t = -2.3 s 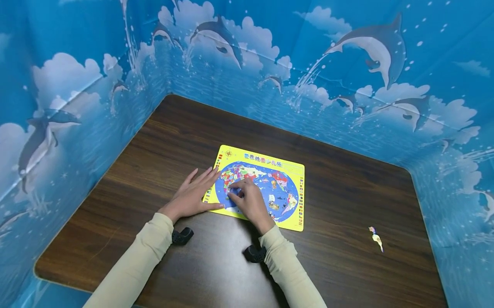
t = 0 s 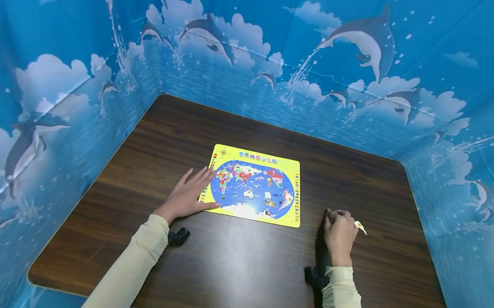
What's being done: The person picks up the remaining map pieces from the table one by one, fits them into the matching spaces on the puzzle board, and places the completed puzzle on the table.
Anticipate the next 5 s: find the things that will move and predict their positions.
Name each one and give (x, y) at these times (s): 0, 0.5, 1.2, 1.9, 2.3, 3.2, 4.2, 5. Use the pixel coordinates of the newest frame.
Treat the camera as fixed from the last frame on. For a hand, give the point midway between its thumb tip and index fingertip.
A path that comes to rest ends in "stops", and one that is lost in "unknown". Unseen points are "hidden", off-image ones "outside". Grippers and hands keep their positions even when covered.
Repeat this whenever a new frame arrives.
small pink and purple map piece: hidden (337, 219) (320, 209) (303, 199) (292, 198) (288, 194) stops
right hand: (322, 213) (322, 213) (311, 210) (299, 198) (289, 196) (287, 197) (283, 194) (355, 226)

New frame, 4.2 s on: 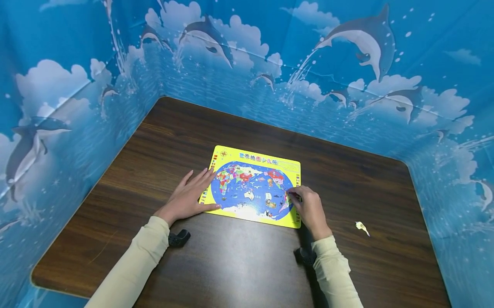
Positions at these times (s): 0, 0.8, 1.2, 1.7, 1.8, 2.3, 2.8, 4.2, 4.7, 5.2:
tapered yellow map piece: (361, 227) (360, 226) (355, 226) (353, 226) (354, 227) (352, 227) (308, 203) (288, 198) stops
right hand: (283, 195) (357, 227) (352, 227) (349, 226) (349, 227) (346, 227) (306, 200) (287, 198) (286, 199) (283, 201)

